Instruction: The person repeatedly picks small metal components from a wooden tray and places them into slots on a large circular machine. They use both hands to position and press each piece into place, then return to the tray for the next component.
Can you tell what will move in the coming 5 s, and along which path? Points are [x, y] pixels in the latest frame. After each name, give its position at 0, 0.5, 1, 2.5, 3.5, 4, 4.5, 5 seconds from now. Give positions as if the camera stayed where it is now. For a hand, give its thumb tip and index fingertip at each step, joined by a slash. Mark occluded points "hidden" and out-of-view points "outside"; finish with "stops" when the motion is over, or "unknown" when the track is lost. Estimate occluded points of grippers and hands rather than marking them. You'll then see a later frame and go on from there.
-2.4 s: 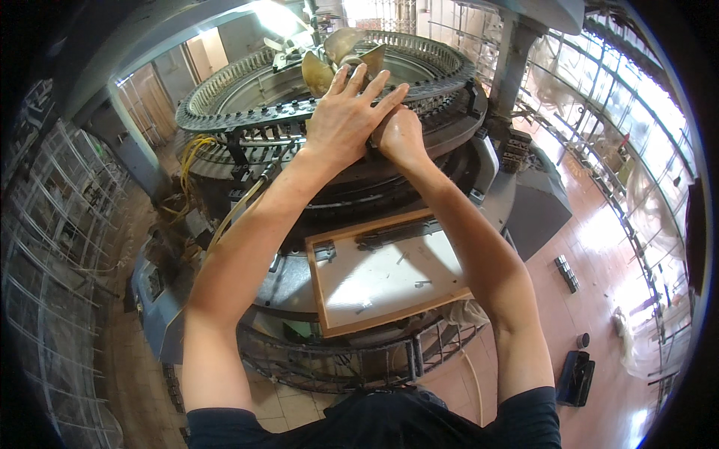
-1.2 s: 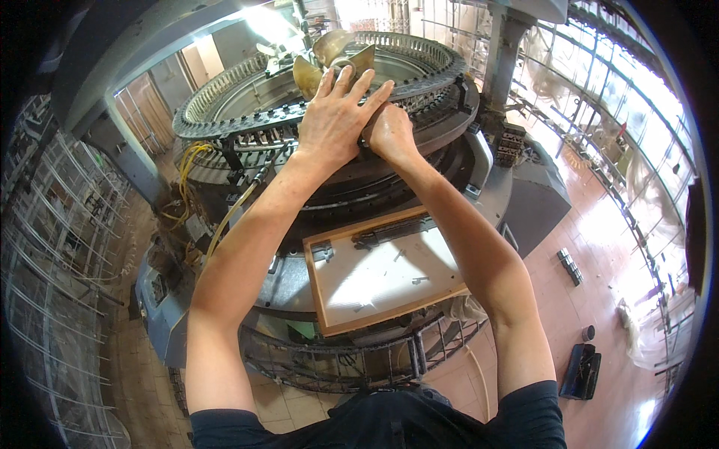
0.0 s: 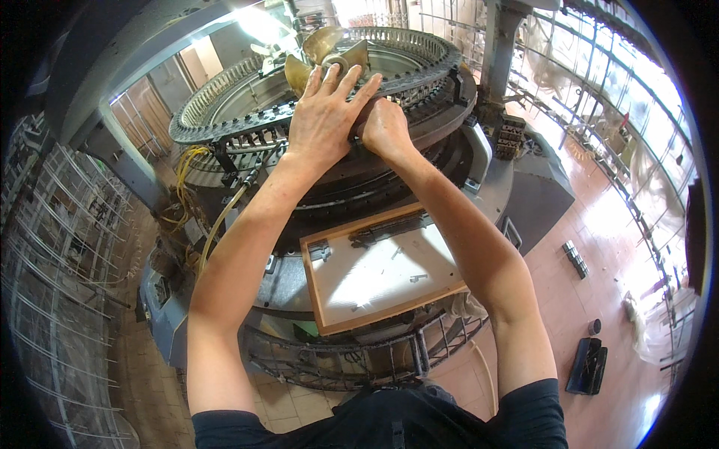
left hand: [339, 121]/[378, 74] [337, 122]/[378, 75] [338, 121]/[379, 74] [312, 212]/[295, 182] [295, 255]/[285, 237] stops
right hand: [359, 124]/[361, 122] [357, 125]/[357, 123] [358, 125]/[361, 122] [355, 143]/[344, 142] [361, 140]/[362, 140] [369, 132]/[365, 129] [362, 135]/[369, 136] [369, 134]/[382, 140]

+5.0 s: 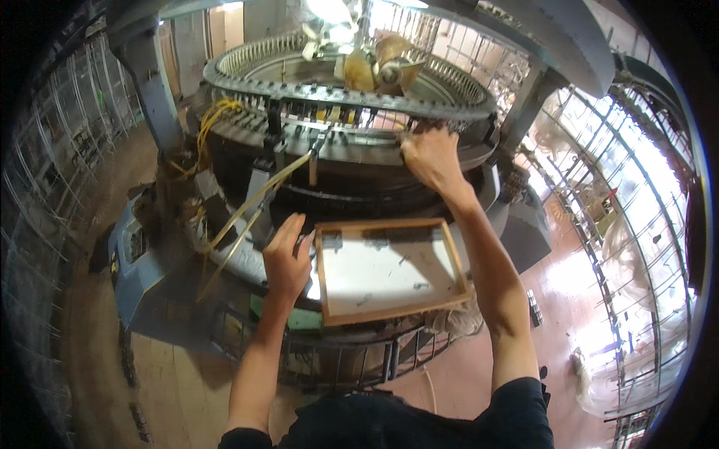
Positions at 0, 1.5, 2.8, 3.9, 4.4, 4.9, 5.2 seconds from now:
small stack of thin metal sinker plates: [336, 240] [352, 232] [385, 240] [404, 184] [395, 131] [399, 140] [400, 141]
left hand: [306, 235]/[301, 216] [326, 237]/[321, 217] [388, 249]/[377, 240] [405, 190]/[399, 184] [395, 143]/[392, 133] [382, 135]/[386, 135] [385, 134]/[391, 132]
right hand: [407, 146]/[413, 154] [351, 243]/[350, 230] [394, 245]/[389, 237] [410, 185]/[408, 176] [402, 132]/[397, 127] [389, 140]/[391, 134] [395, 136]/[397, 133]

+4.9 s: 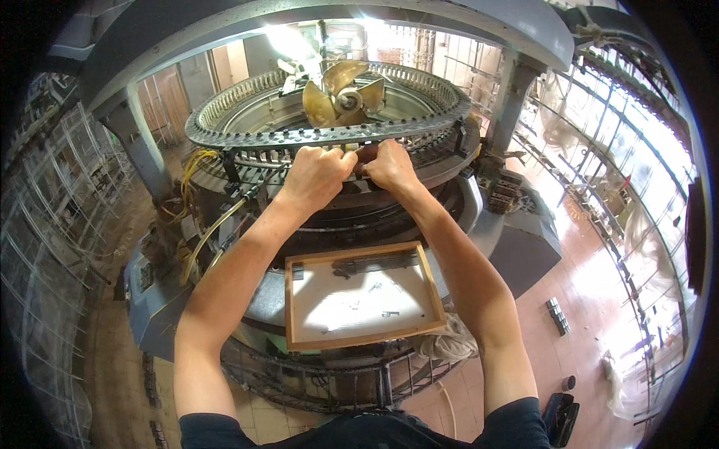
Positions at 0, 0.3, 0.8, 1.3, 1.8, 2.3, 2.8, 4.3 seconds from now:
right hand: [351, 167]/[356, 161] [360, 163]/[365, 158] [364, 162]/[368, 158] [369, 160]/[370, 158] [372, 159]/[377, 160] [372, 160]/[374, 160] [373, 160]/[373, 161] [362, 162]/[361, 155]

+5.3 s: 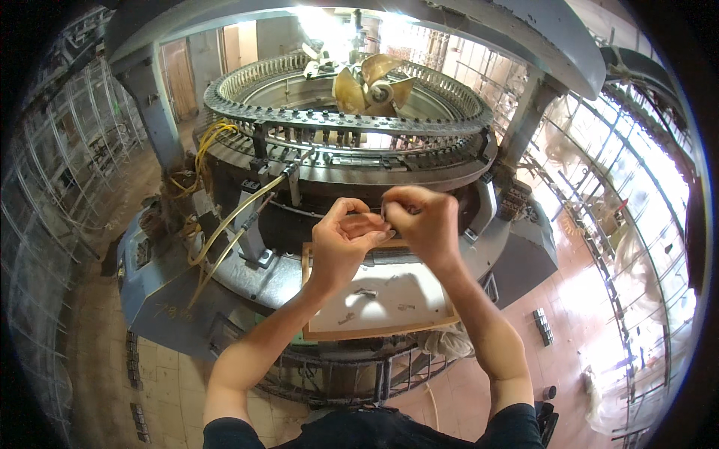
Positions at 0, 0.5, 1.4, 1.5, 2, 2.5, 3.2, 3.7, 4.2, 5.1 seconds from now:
small stack of thin metal sinker plates: [384, 222] [381, 232] [392, 242] [393, 242] [391, 238] [389, 237] [394, 226] [399, 229] [390, 216] [397, 235]
left hand: [380, 230]/[370, 217] [392, 243]/[380, 233] [393, 250]/[389, 234] [393, 249]/[390, 234] [392, 244]/[386, 230] [390, 244]/[384, 227] [394, 235]/[399, 223] [389, 225]/[393, 215] [388, 223]/[394, 213] [396, 233]/[399, 222]
right hand: [397, 198]/[393, 189] [389, 230]/[388, 224] [400, 164]/[392, 159] [398, 165]/[395, 162] [404, 166]/[391, 152] [392, 162]/[387, 156] [400, 190]/[398, 179] [408, 230]/[411, 221] [409, 211]/[413, 210] [374, 161]/[381, 161]

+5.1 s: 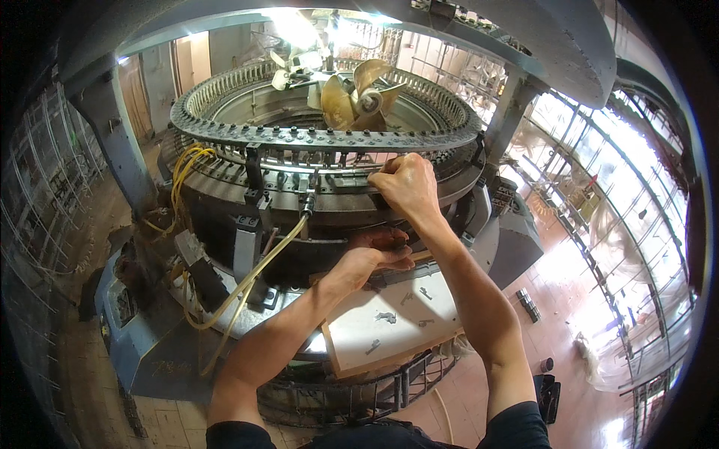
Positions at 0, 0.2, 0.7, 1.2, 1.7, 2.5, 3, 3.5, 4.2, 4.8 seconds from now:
small stack of thin metal sinker plates: [404, 251] [405, 252] [406, 254] [405, 255] [400, 249] [397, 250] [396, 250] [390, 253] [360, 266] [394, 258]
right hand: [377, 178]/[382, 177] [376, 178]/[381, 177] [376, 181]/[382, 181] [385, 181]/[372, 175] [399, 183]/[394, 174] [413, 182]/[391, 174] [415, 185]/[388, 174] [414, 182]/[391, 172] [399, 236]/[395, 233] [406, 262]/[401, 251]

